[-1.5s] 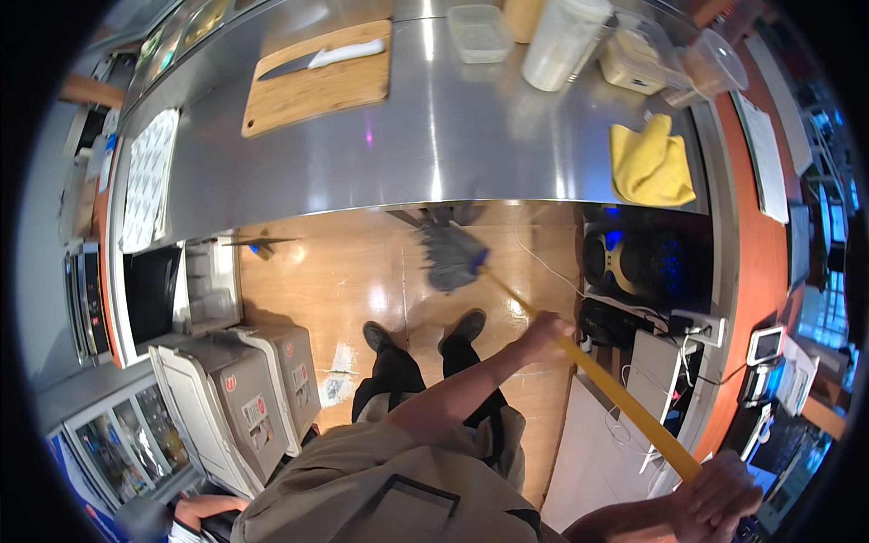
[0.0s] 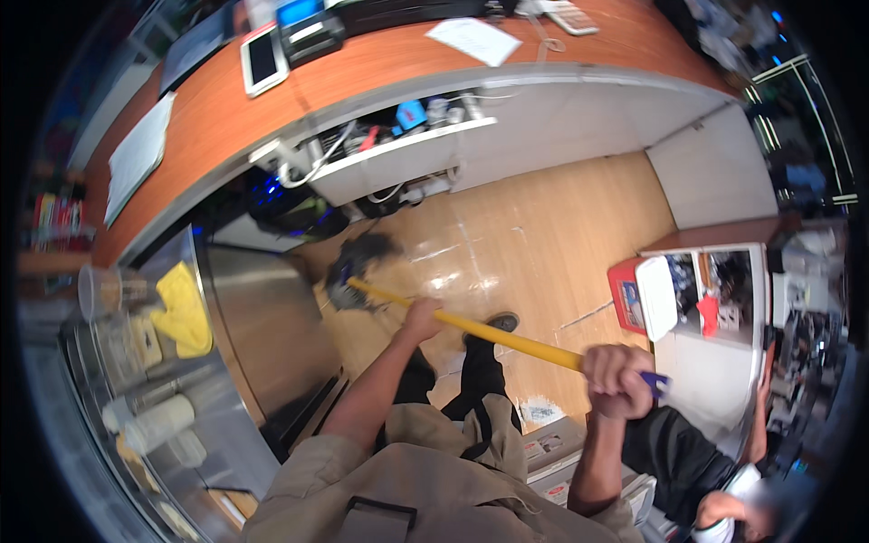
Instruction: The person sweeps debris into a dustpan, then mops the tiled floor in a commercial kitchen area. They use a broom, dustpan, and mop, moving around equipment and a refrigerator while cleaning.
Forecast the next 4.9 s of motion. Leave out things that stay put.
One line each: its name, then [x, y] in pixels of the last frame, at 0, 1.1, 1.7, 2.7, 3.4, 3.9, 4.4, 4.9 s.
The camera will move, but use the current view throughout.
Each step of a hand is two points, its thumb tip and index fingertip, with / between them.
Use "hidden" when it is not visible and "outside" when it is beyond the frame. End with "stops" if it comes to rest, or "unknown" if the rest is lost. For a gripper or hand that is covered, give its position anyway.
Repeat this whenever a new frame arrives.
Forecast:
string mop with yellow handle: [401, 301] [659, 276] [423, 334] [566, 226] [553, 289] [676, 227] [594, 283] [654, 273]
left hand: [447, 320]/[444, 312] [625, 316]/[625, 313] [453, 350]/[447, 347] [591, 277]/[589, 275] [545, 327]/[536, 332] [675, 274]/[668, 266] [620, 326]/[612, 322] [637, 327]/[630, 324]
right hand: [638, 377]/[627, 391] [768, 430]/[751, 434] [670, 379]/[657, 398] [774, 356]/[761, 366] [742, 330]/[733, 347] [737, 330]/[725, 342] [770, 304]/[766, 317] [797, 329]/[792, 343]

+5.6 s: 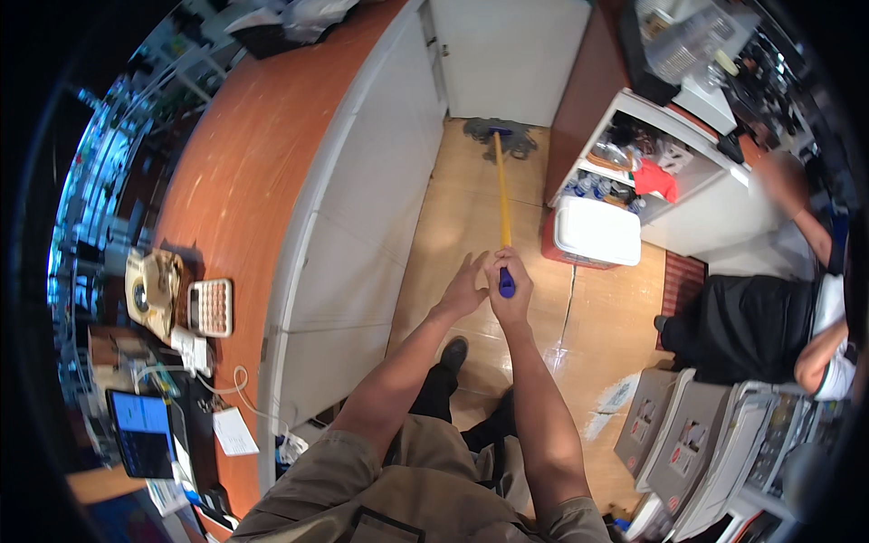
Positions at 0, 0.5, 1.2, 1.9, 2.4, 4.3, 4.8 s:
string mop with yellow handle: [504, 201] [541, 329] outside [584, 389] [610, 461] [568, 397] [570, 391]
left hand: [487, 288]/[485, 249] [525, 378]/[541, 356] outside [543, 417]/[548, 413] [497, 423]/[503, 398] [549, 434]/[539, 429] [550, 425]/[541, 424]
right hand: [488, 267]/[497, 270] [544, 492]/[553, 497] outside outside [558, 542]/[558, 540] unknown

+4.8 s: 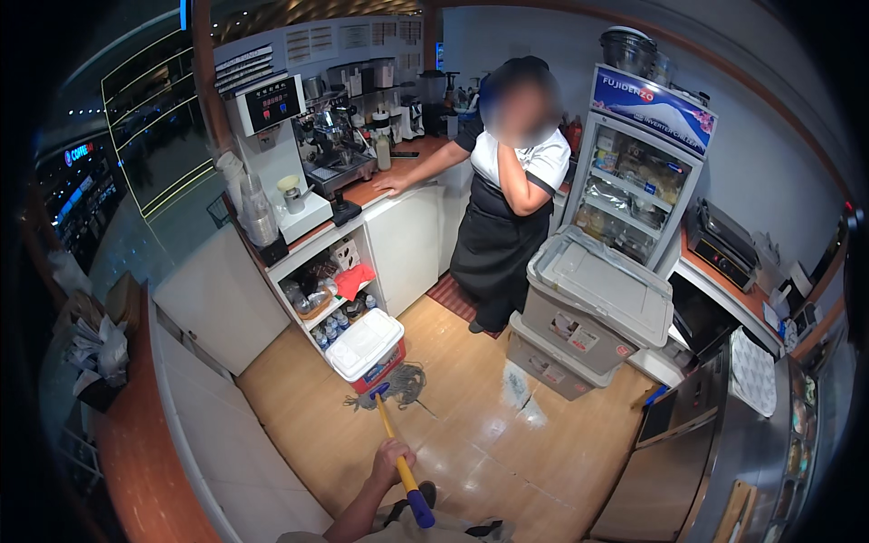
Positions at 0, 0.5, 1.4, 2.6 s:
string mop with yellow handle: [390, 429] [393, 429] [601, 508] [542, 482]
left hand: [413, 454]/[405, 460] [418, 452]/[410, 456] outside [543, 510]/[542, 509]

